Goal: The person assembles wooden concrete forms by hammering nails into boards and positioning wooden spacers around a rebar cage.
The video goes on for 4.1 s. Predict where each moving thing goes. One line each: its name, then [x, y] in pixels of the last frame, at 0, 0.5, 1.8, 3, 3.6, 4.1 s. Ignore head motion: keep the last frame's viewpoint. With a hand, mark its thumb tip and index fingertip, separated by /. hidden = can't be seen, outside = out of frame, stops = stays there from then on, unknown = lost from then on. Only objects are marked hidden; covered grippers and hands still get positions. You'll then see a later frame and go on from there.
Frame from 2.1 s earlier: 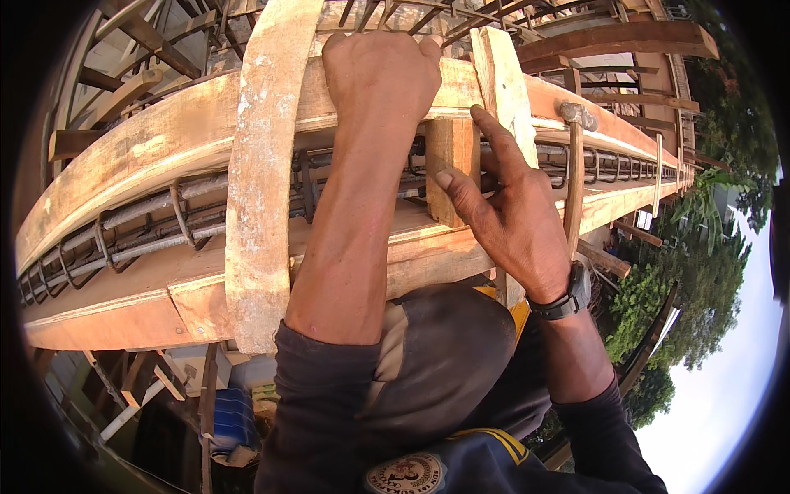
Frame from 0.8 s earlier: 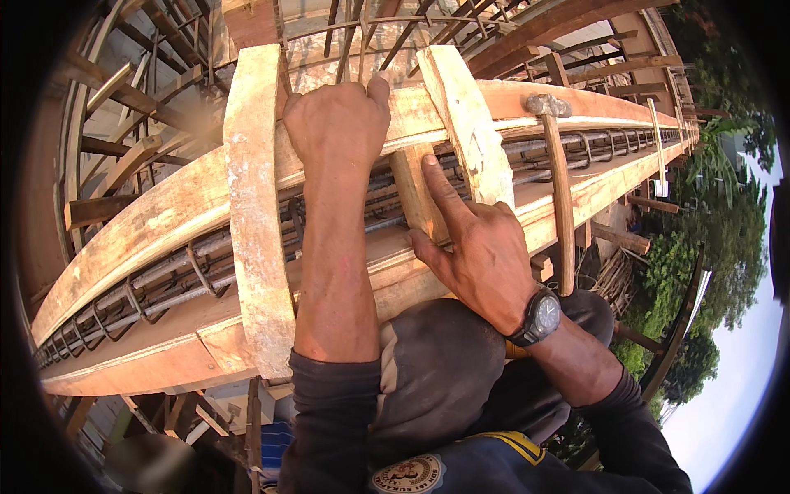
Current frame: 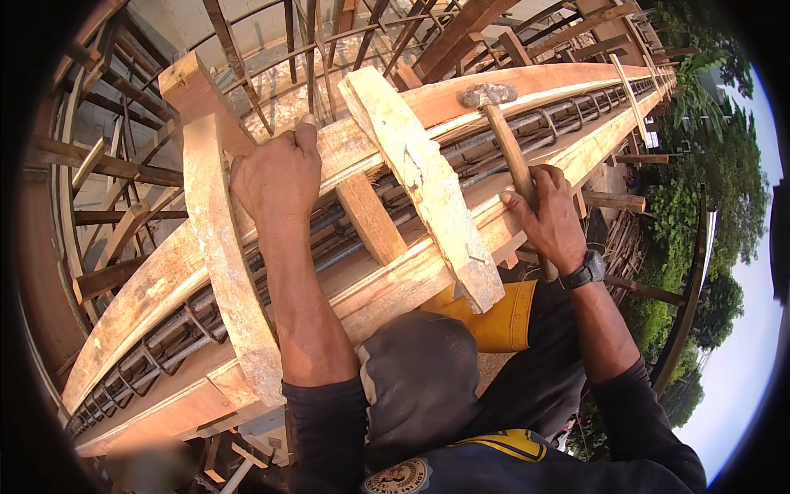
hammer with wooden handle: [512, 154] [573, 243] [682, 357] [622, 312] [548, 139] [544, 150]
short wooden spacer block: [370, 219] [370, 219] [370, 219] [370, 219] [370, 219] [348, 214]
left hand: [309, 118]/[293, 149] [298, 121]/[276, 148] [305, 118]/[286, 153] [310, 116]/[290, 148] stops
right hand: [516, 189]/[536, 165] [581, 303]/[561, 310] [587, 369]/[575, 349] [570, 322]/[552, 317] [547, 161]/[563, 158] [349, 242]/[391, 219]

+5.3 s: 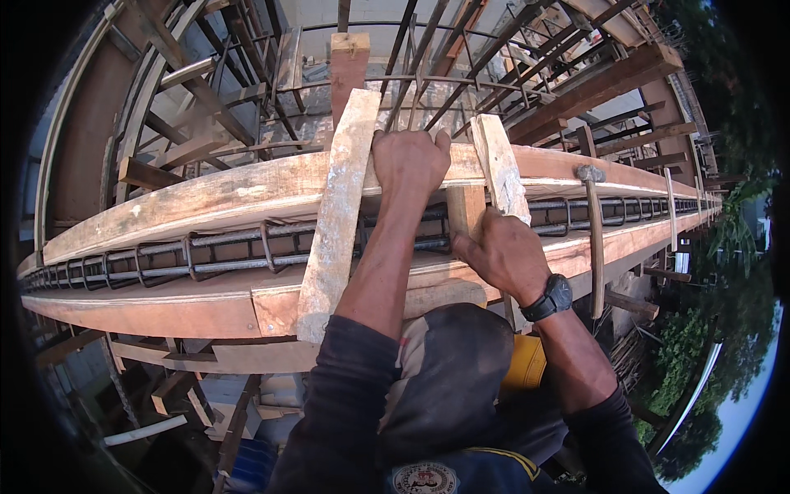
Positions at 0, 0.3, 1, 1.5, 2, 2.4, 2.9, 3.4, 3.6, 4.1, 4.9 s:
short wooden spacer block: [465, 215] [463, 210] [461, 214] [453, 221] [422, 220] [436, 276] [536, 240] [670, 22] outside [548, 189] [536, 159]
left hand: [443, 133]/[419, 155] [442, 132]/[419, 153] [443, 131]/[418, 154] [438, 129]/[409, 151] [421, 143]/[392, 154] [399, 147]/[377, 163] [420, 155]/[404, 167] [422, 153]/[403, 166] [425, 156]/[405, 170] [429, 153]/[409, 170] [446, 155]/[432, 154]
right hand: [458, 239]/[488, 236] [454, 236]/[481, 232] [451, 232]/[485, 226] [469, 221]/[489, 216] [425, 241]/[458, 212] [486, 272]/[496, 233] [547, 250]/[564, 224] [688, 15]/[621, 27] outside [554, 184]/[570, 172] [528, 164]/[543, 153]

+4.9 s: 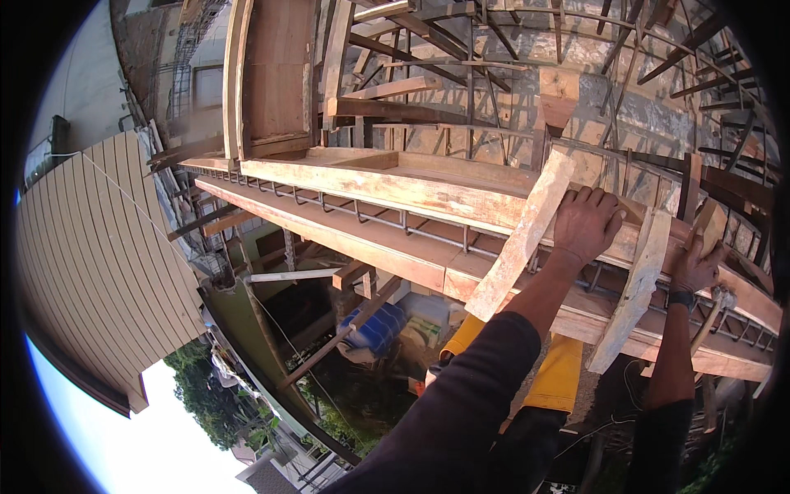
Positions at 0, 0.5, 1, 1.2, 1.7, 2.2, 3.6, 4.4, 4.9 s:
short wooden spacer block: [709, 227] [710, 225] [724, 230] [717, 228] [597, 292] [559, 161] [551, 172] [553, 176] [558, 171]
flat wooden slat: [525, 235] [529, 234] [380, 191] [376, 200] [376, 201] [373, 205] [377, 212] [380, 213] [384, 209]
left hand: [618, 219]/[609, 209] [508, 285]/[489, 254] [395, 241]/[363, 225] [395, 248]/[361, 230] [397, 247]/[361, 227] [398, 249]/[361, 225] [403, 285]/[361, 236] [403, 286]/[362, 238] [408, 273]/[366, 234]
right hand: [695, 234]/[713, 231] [698, 232]/[720, 234] [707, 231]/[728, 240] [705, 228]/[720, 237] [588, 306]/[610, 285] [545, 184]/[582, 166] [535, 180]/[568, 182] [540, 182]/[575, 182] [544, 178]/[576, 176]

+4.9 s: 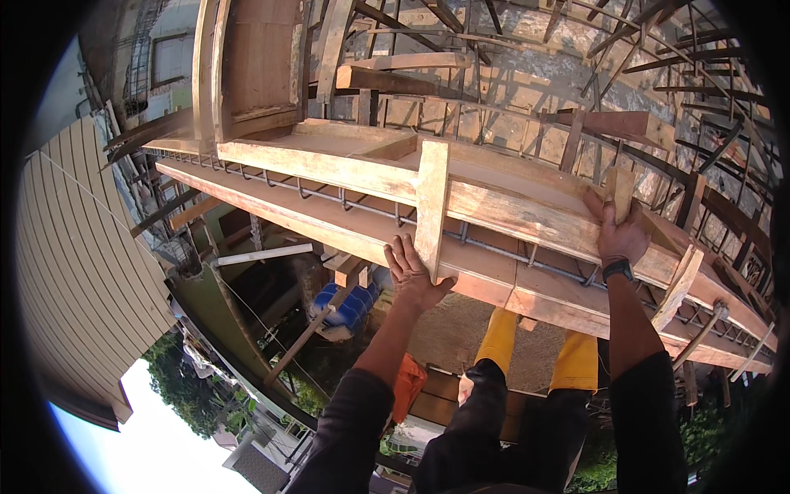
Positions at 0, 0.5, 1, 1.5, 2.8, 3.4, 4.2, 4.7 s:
flat wooden slat: [431, 210] [429, 211] [424, 205] [426, 201] [424, 207] [390, 197] [382, 211] [382, 211]
left hand: [453, 280]/[403, 236] [457, 283]/[398, 239] [448, 282]/[394, 234] [444, 283]/[392, 232] [417, 269]/[408, 258] [402, 240]/[368, 230] [467, 268]/[467, 276] [467, 259]/[453, 273]

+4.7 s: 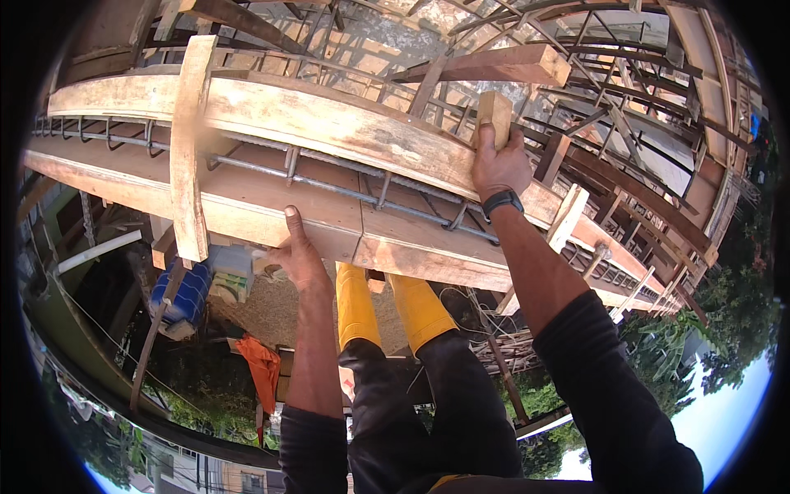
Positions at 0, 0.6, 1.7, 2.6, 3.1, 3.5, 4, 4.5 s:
short wooden spacer block: [494, 121] [512, 131] [522, 278] [485, 133] [475, 131] [467, 134] [462, 126] [458, 123]
left hand: [292, 208]/[276, 233] [309, 205]/[297, 212] [315, 207]/[294, 222] [309, 215]/[291, 224] [296, 252]/[276, 227] [268, 255]/[264, 223] [274, 230]/[273, 236] [275, 220]/[278, 222]
right hand: [482, 122]/[504, 133] [504, 152]/[527, 139] [509, 279]/[531, 280] [469, 135]/[499, 140] [462, 135]/[491, 138] [456, 137]/[483, 137] [451, 133]/[478, 132] [447, 135]/[477, 132]

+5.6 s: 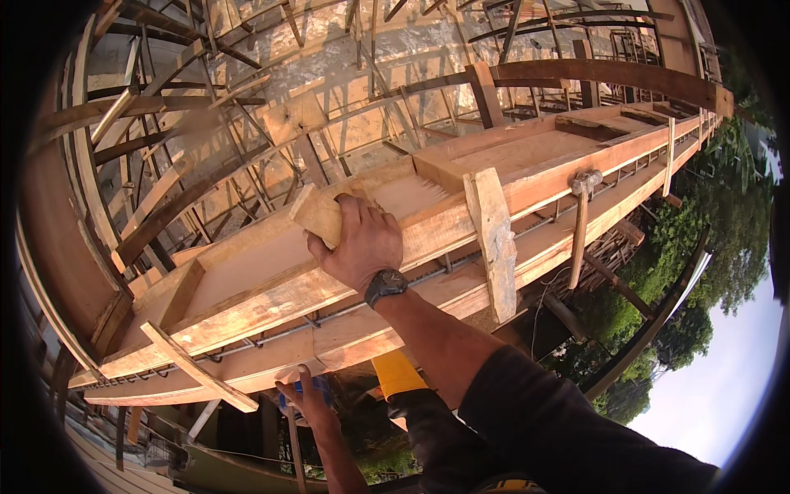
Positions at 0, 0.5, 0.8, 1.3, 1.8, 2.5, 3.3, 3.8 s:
short wooden spacer block: [320, 215] [318, 210] [323, 208] [328, 207] [340, 195] [358, 178] [345, 148] [327, 128]
left hand: [295, 371]/[284, 377] [471, 466]/[460, 426] [464, 472]/[454, 434] outside/[464, 466] outside [300, 402]/[265, 397] [219, 366]/[199, 382] unknown
right hand: [316, 234]/[341, 201] [315, 230]/[344, 197] [318, 230]/[348, 198] [318, 228]/[348, 198] [322, 212]/[354, 183] [337, 205]/[377, 173] [328, 183]/[372, 137] [319, 165]/[362, 122]

